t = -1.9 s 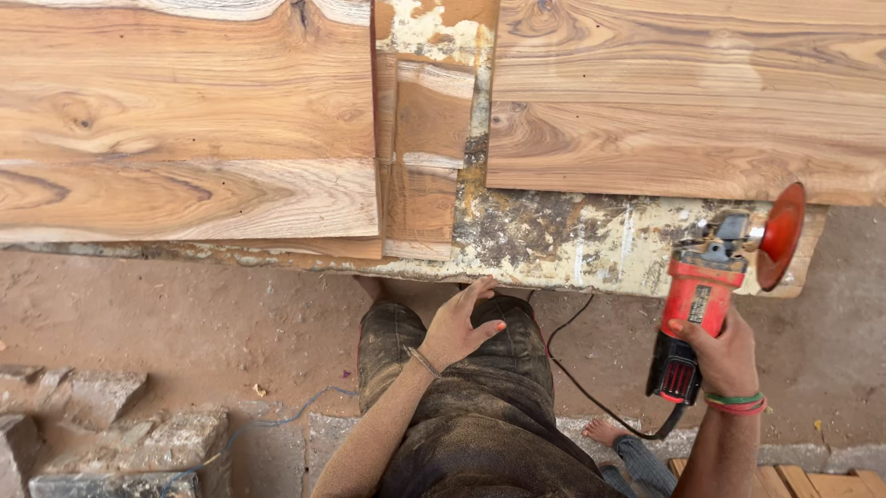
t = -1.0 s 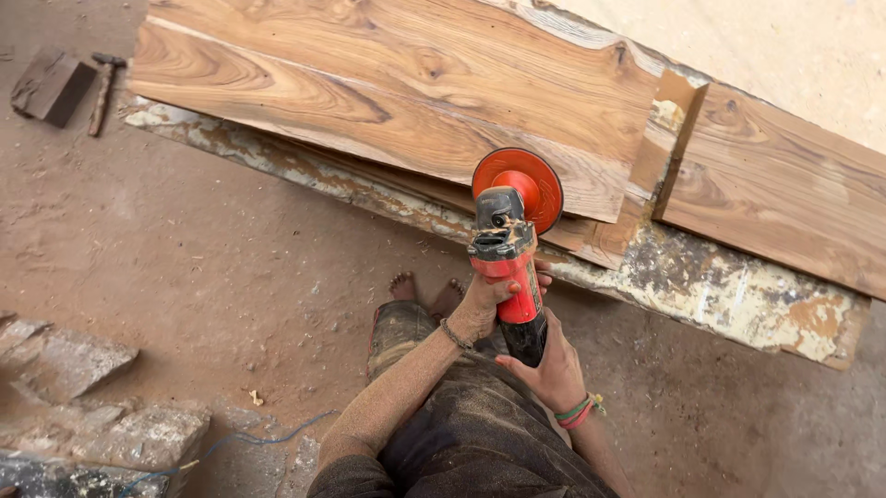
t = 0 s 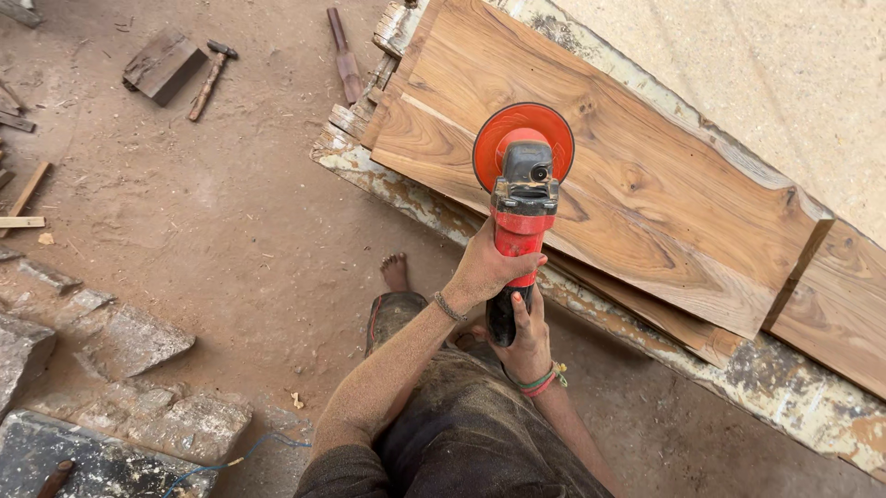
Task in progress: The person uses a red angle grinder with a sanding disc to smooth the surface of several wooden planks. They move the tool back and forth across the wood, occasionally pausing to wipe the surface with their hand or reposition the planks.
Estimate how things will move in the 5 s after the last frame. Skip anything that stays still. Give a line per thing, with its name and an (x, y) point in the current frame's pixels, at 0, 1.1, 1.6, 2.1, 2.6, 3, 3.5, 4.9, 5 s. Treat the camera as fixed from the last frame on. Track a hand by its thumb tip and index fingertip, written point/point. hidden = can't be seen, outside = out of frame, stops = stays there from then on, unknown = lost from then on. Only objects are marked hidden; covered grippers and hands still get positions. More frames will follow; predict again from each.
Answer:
red angle grinder with sanding disc: (522, 221) (624, 278) (776, 350) (756, 335) (748, 332) (743, 333) (691, 304) (408, 164) (333, 153)
left hand: (542, 261)/(526, 219) (647, 318)/(626, 289) (781, 383)/(752, 351) (764, 374)/(728, 344) (760, 374)/(718, 342) (760, 374)/(718, 337) (711, 347)/(660, 313) (434, 198)/(406, 179) (367, 175)/(358, 166)
right hand: (473, 331)/(519, 292) (582, 361)/(641, 321) (752, 406)/(765, 378) (742, 403)/(743, 367) (731, 402)/(734, 368) (723, 399)/(725, 367) (662, 375)/(691, 338) (396, 259)/(437, 202) (336, 251)/(360, 175)

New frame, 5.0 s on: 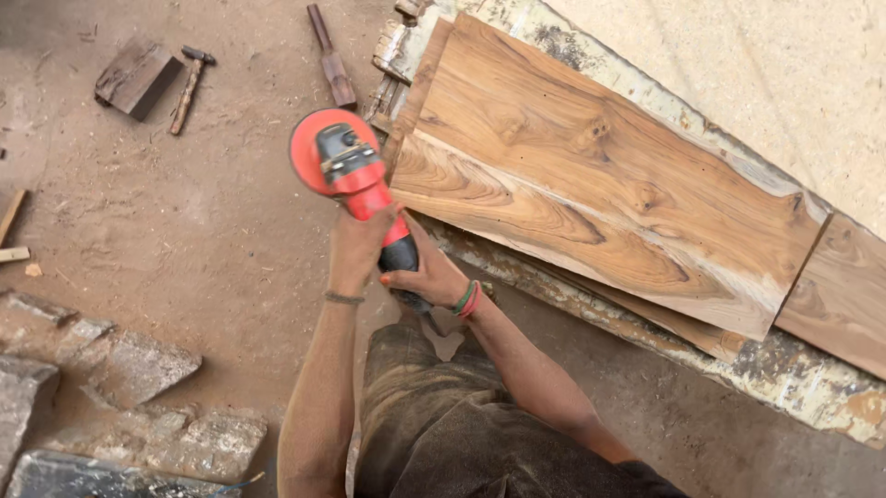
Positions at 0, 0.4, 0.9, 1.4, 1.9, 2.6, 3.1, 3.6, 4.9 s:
red angle grinder with sanding disc: (360, 183) (445, 175) (512, 192) (522, 193) (596, 230) (647, 270) (781, 324) (653, 281) (688, 281)
left hand: (398, 202)/(382, 189) (482, 205)/(460, 190) (550, 220)/(508, 193) (558, 222)/(523, 206) (630, 264)/(591, 240) (685, 300)/(656, 280) (796, 362)/(739, 329) (684, 320)/(631, 282) (714, 314)/(691, 297)
right hand: (379, 282)/(389, 201) (465, 283)/(496, 203) (511, 282)/(536, 215) (525, 289)/(553, 223) (590, 321)/(617, 260) (656, 358)/(674, 294) (758, 386)/(766, 352) (635, 361)/(650, 313) (693, 368)/(709, 309)

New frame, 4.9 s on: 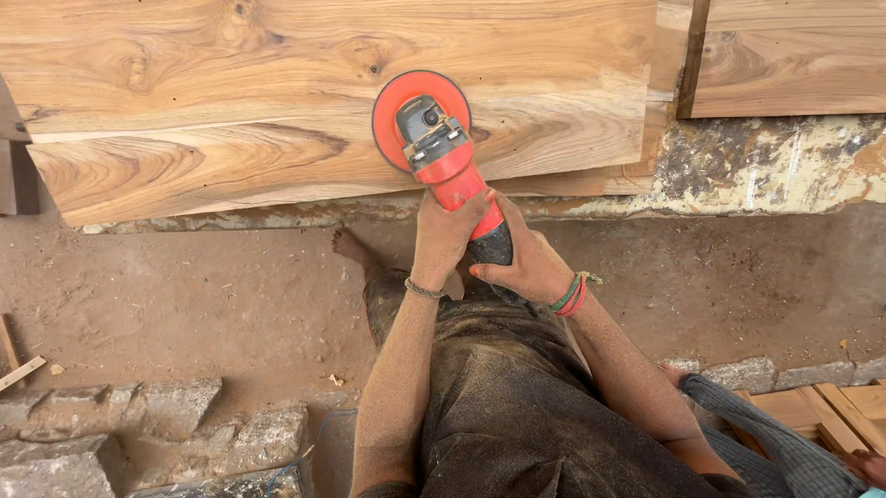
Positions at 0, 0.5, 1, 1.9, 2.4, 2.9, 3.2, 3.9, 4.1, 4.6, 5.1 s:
red angle grinder with sanding disc: (444, 166) (575, 148) (687, 165) (243, 144) (108, 166) (370, 161) (568, 152) (757, 197) (765, 190) (829, 194) (833, 193)
wide wooden plank with pale streak: (321, 80) (321, 80) (321, 80) (321, 80) (321, 80) (321, 80) (321, 80) (321, 80) (321, 80) (300, 6) (340, 65)
left hand: (484, 197)/(466, 183) (618, 183)/(578, 161) (709, 205)/(660, 179) (288, 154)/(278, 146) (148, 171)/(157, 168) (422, 183)/(400, 174) (612, 193)/(568, 170) (758, 250)/(705, 207) (693, 215)/(655, 162) (344, 95)/(339, 43) (372, 165)/(373, 114)
right hand: (474, 272)/(496, 188) (576, 252)/(606, 182) (652, 256)/(681, 209) (325, 240)/(306, 149) (215, 252)/(191, 165) (425, 264)/(431, 174) (576, 262)/(601, 190) (689, 253)/(719, 224) (691, 240)/(716, 215) (743, 226)/(771, 209) (746, 221)/(766, 211)

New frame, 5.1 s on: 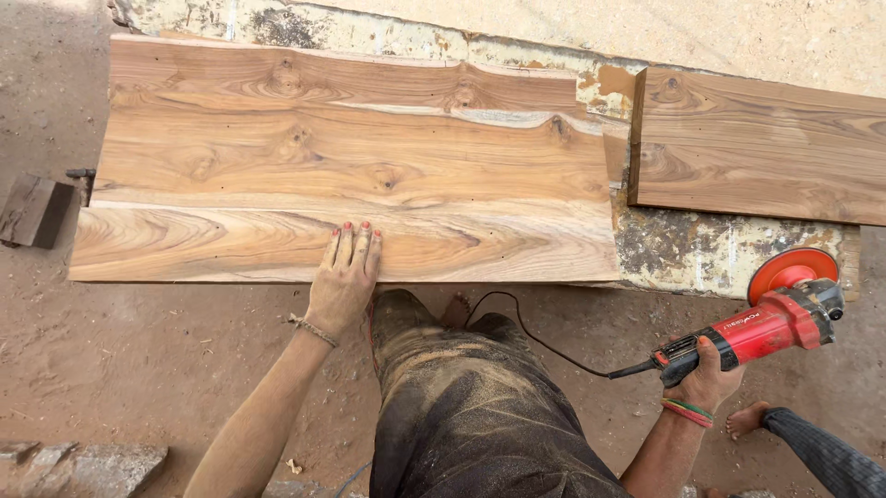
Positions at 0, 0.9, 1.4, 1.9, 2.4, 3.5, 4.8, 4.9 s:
red angle grinder with sanding disc: (778, 321) (710, 467) (745, 481) (757, 356) (620, 299) (553, 248) (355, 222) (327, 221)
wide wooden plank with pale streak: (353, 194) (368, 115) (364, 167) (352, 195) (347, 202) stops
left hand: (371, 265)/(375, 227) (426, 46)/(378, 39) (430, 102)/(386, 95) (412, 139)/(394, 108) (584, 329)/(573, 302) (578, 281)/(547, 261) (382, 253)/(358, 239) (354, 250)/(333, 236)
right hand: (703, 340)/(725, 333) (635, 457)/(639, 456) (663, 454)/(692, 461) (670, 373)/(707, 370) (568, 353)/(614, 319) (534, 319)/(568, 286) (335, 299)/(375, 256) (306, 298)/(343, 248)

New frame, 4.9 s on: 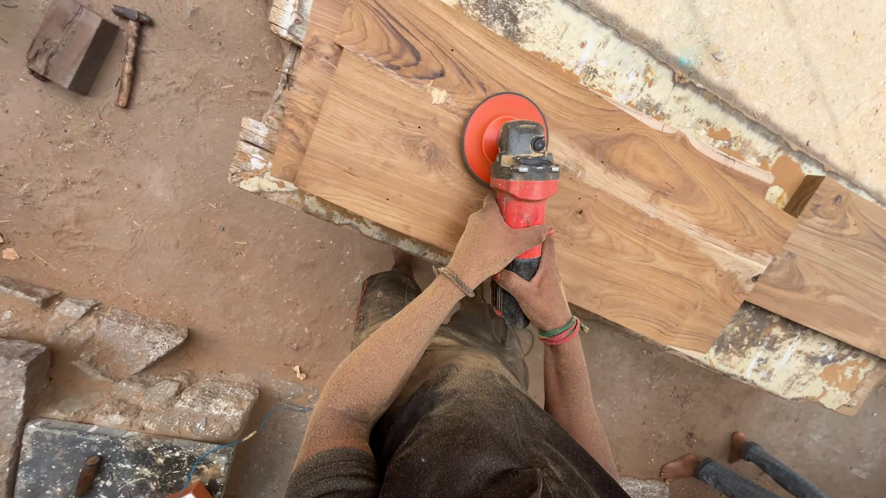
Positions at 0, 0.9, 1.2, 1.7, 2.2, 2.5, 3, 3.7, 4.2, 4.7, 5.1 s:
red angle grinder with sanding disc: (523, 190) (347, 105) (416, 141) (444, 136) (485, 174) (508, 192) (558, 211) (445, 129) (548, 199) (602, 236) (626, 252)
left hand: (548, 233)/(504, 199) (389, 142)/(377, 130) (450, 179)/(424, 152) (477, 176)/(447, 151) (517, 212)/(486, 188) (541, 230)/(511, 205) (584, 253)/(547, 217) (481, 159)/(460, 152) (579, 237)/(552, 220) (634, 274)/(601, 250) (654, 291)/(626, 274)
right hand: (493, 269)/(528, 223) (367, 209)/(391, 136) (416, 235)/(445, 176) (440, 234)/(474, 173) (476, 265)/(509, 216) (501, 281)/(537, 230) (526, 290)/(563, 254) (445, 222)/(477, 162) (537, 285)/(570, 235) (586, 318)/(621, 269) (613, 332)/(643, 285)

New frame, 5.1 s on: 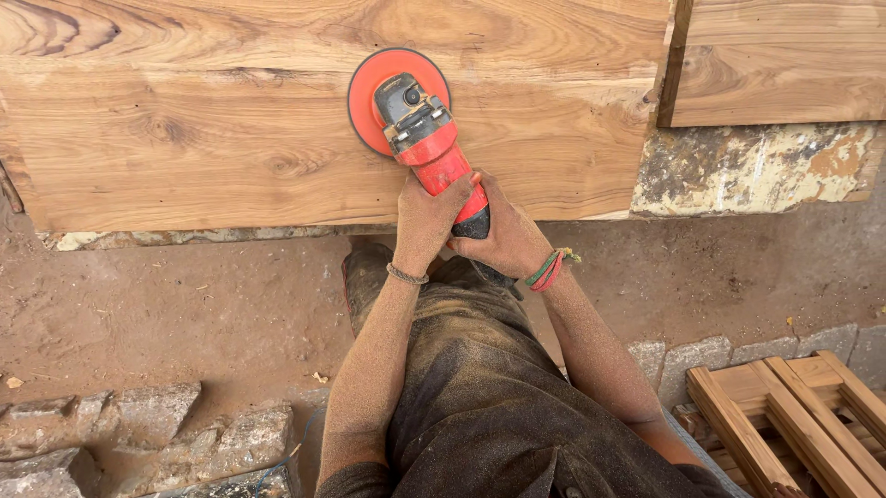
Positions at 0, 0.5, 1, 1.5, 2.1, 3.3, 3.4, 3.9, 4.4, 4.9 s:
red angle grinder with sanding disc: (428, 147) (510, 146) (564, 146) (687, 165) (645, 167) (520, 117) (463, 113) (187, 83) (184, 80) (123, 46)
left hand: (472, 178)/(451, 169) (554, 180)/(518, 163) (602, 185)/(561, 162) (709, 203)/(658, 183) (659, 213)/(618, 180) (553, 163)/(504, 141) (502, 154)/(453, 133) (242, 112)/(232, 107) (229, 110)/(223, 92) (175, 75)/(180, 70)
right hand: (446, 243)/(473, 173) (513, 243)/(543, 177) (559, 243)/(592, 183) (647, 237)/(674, 205) (608, 253)/(630, 200) (505, 215)/(533, 158) (456, 212)/(479, 153) (246, 197)/(265, 106) (231, 203)/(255, 114) (198, 171)/(212, 73)

